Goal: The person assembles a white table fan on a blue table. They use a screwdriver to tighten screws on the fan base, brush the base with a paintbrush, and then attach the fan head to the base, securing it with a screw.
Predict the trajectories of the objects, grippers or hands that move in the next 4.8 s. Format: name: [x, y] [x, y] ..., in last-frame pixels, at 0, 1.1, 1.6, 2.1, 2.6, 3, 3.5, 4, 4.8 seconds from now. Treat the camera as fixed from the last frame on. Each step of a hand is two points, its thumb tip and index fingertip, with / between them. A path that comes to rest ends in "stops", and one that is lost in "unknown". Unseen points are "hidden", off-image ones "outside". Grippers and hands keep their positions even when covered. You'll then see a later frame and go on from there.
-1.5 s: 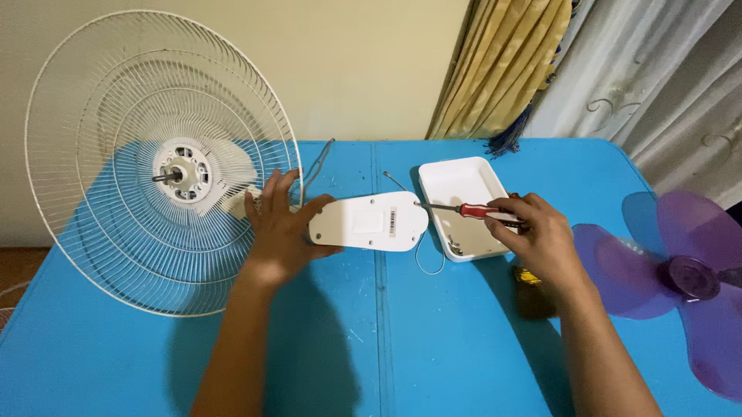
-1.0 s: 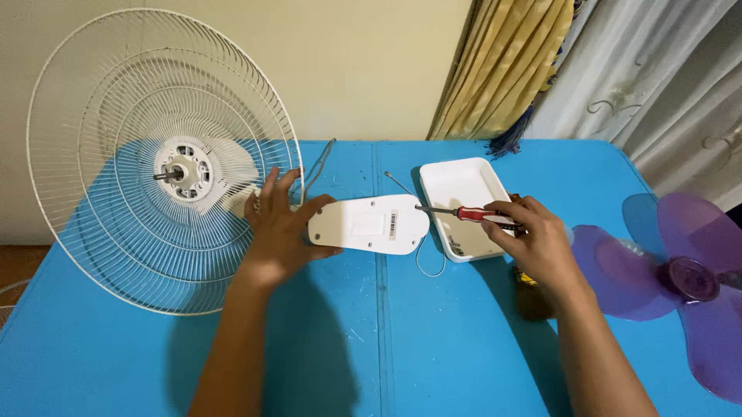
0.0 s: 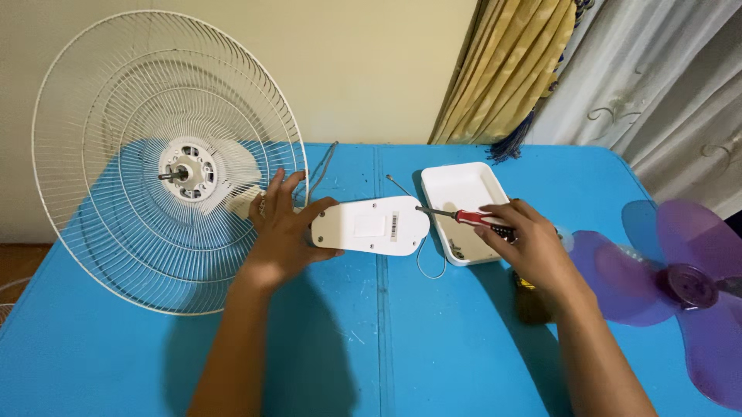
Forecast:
red-handled screwdriver: [466, 217] [477, 211] [489, 212] [488, 219] [458, 203] stops
wide paintbrush: [530, 287] [530, 287] [530, 287] [530, 287] [547, 281] [552, 285] [550, 247] [394, 231] [401, 238]
white fan base: [369, 226] [370, 222] [373, 220] [379, 218] [378, 219] [377, 219] [375, 216] [395, 202] [347, 219]
left hand: [341, 263]/[335, 209] [344, 259]/[334, 206] [351, 252]/[337, 190] [375, 255]/[383, 210] [367, 252]/[352, 206] [364, 253]/[353, 204] [363, 238]/[324, 180] [336, 260]/[322, 205] [350, 250]/[321, 208]
right hand: [481, 231]/[487, 215] [503, 215]/[501, 214] [492, 237]/[502, 220] [481, 244]/[491, 225] [534, 248]/[542, 254] [531, 256]/[552, 263] [565, 220]/[559, 221] [425, 226]/[422, 225] [422, 224]/[423, 228]

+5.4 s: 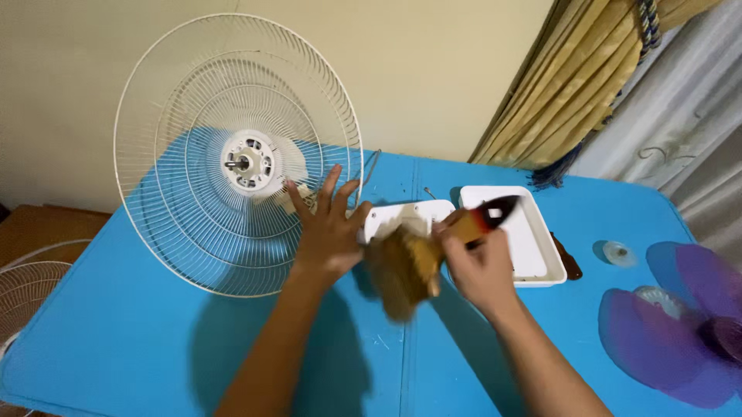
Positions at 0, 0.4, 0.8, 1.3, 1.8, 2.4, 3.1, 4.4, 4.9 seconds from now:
wide paintbrush: [427, 255] [441, 234] [461, 249] [467, 247] [475, 246] [468, 235] [469, 236] [466, 220] [476, 245]
white fan base: [403, 219] [383, 219] [404, 223] [407, 224] [408, 225] [407, 224] [402, 223] [404, 226] [410, 224]
left hand: [361, 235]/[368, 205] [379, 256]/[368, 205] stops
right hand: [441, 230]/[437, 234] [461, 216]/[460, 223] [471, 237]/[472, 244] [473, 234]/[478, 246] [475, 235]/[491, 251] [472, 215]/[481, 229] [486, 208]/[481, 213] [476, 211]/[480, 220] [477, 227]/[494, 241]

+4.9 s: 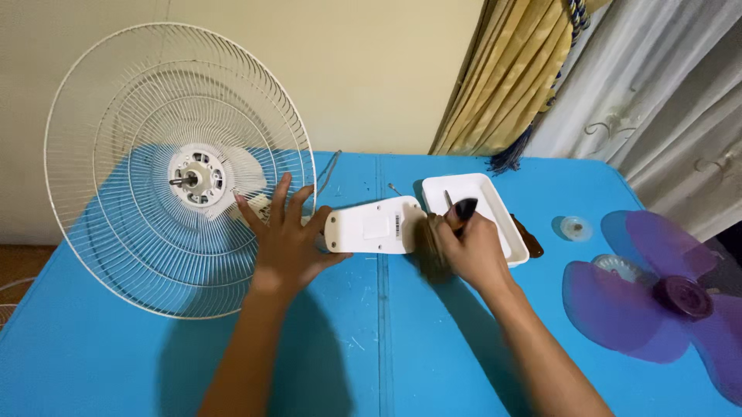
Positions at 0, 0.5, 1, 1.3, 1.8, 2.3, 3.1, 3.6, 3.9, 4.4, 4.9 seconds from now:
wide paintbrush: [437, 240] [443, 226] [440, 211] [430, 210] [438, 208] [422, 248] [446, 226] [512, 204] [563, 203] [554, 217] [551, 217]
left hand: [349, 259]/[326, 213] [349, 257]/[325, 211] [349, 262]/[326, 214] [347, 261]/[328, 213] [352, 259]/[326, 214] [348, 259]/[327, 212] [348, 256]/[327, 212] [350, 255]/[331, 196] stops
right hand: [439, 221]/[456, 232] [452, 206]/[457, 218] [453, 189]/[457, 202] [445, 190]/[447, 199] [457, 192]/[456, 202] [435, 239]/[440, 245] [458, 221]/[462, 224] [534, 199]/[534, 202] [555, 217]/[568, 206] [539, 241]/[554, 214] [562, 263]/[549, 220]

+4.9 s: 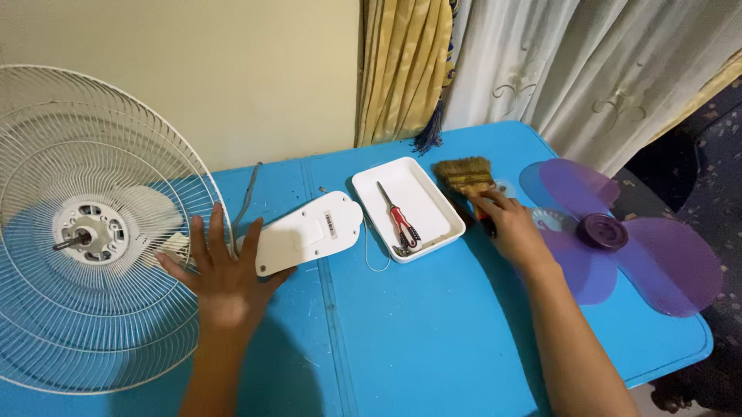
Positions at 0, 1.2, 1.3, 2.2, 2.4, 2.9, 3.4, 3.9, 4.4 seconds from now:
amber-handled screwdriver: [465, 211] [453, 208] [450, 205] [435, 215] [435, 215] [423, 214] [415, 218] stops
white fan base: [306, 233] [307, 234] [306, 236] [301, 235] [300, 235] [299, 236] [251, 251] [244, 254] [219, 265]
fan head with wire guard: [90, 232] [90, 232] [90, 232] [90, 232] [90, 232] [90, 232] [90, 232] [89, 233] [70, 235]
left hand: [295, 274]/[256, 221] [294, 273]/[258, 228] [296, 277]/[258, 231] [296, 274]/[257, 229] [299, 270]/[256, 226] [298, 274]/[257, 228] [282, 277]/[237, 215] [239, 280]/[216, 229] [207, 256]/[196, 222]
right hand: [493, 230]/[474, 194] [456, 223]/[461, 219] [457, 216]/[467, 214] [444, 237]/[459, 232] [443, 242]/[458, 231] [447, 240]/[454, 228] [355, 273]/[346, 223] [301, 268]/[297, 204] [274, 259]/[308, 227]

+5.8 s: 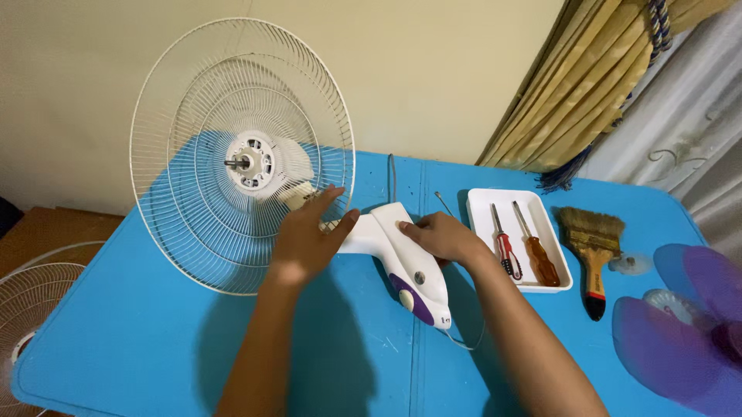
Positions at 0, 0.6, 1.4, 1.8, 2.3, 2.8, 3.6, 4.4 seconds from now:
white fan base: [403, 254] [359, 259] [359, 259] [359, 259] [359, 259] [392, 259] [367, 276] [349, 276]
fan head with wire guard: [250, 161] [271, 165] [269, 162] [268, 160] [260, 160] [253, 158] stops
left hand: [356, 213]/[342, 187] [244, 219]/[201, 199] [243, 229]/[194, 217] [250, 224]/[220, 207] [323, 243]/[315, 224] [304, 231]/[295, 216] [297, 202]/[295, 201] [299, 203]/[298, 203]
right hand: [401, 226]/[418, 236] [375, 174]/[391, 175] [369, 175]/[357, 175] [347, 171]/[348, 176] [354, 155]/[339, 162] [372, 260]/[356, 206] [358, 246]/[383, 204] [343, 247]/[371, 221]

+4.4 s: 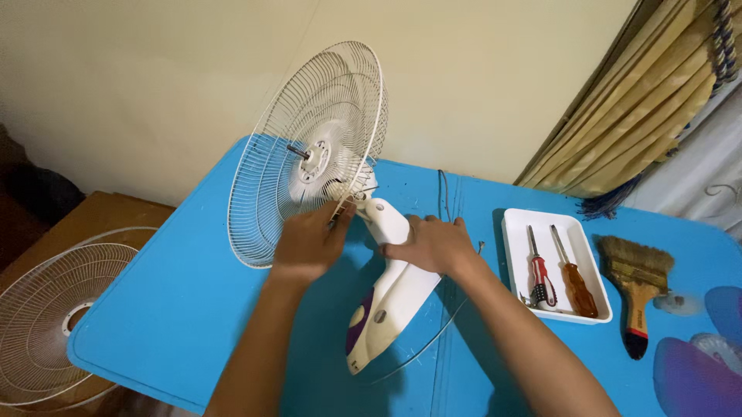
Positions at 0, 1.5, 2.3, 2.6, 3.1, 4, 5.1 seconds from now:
white fan base: [401, 281] [385, 267] [385, 271] [395, 272] [400, 274] [389, 275] [375, 285]
left hand: [351, 209]/[348, 209] [356, 213]/[353, 208] [339, 233]/[340, 224] [337, 238]/[335, 226] [332, 244]/[333, 231] [332, 247]/[333, 235] [333, 268]/[336, 265]
right hand: [384, 255]/[411, 234] [373, 240]/[396, 221] [361, 242]/[380, 225] [366, 245]/[368, 215] [364, 244]/[373, 215] [350, 233]/[347, 190] [340, 251]/[344, 201]

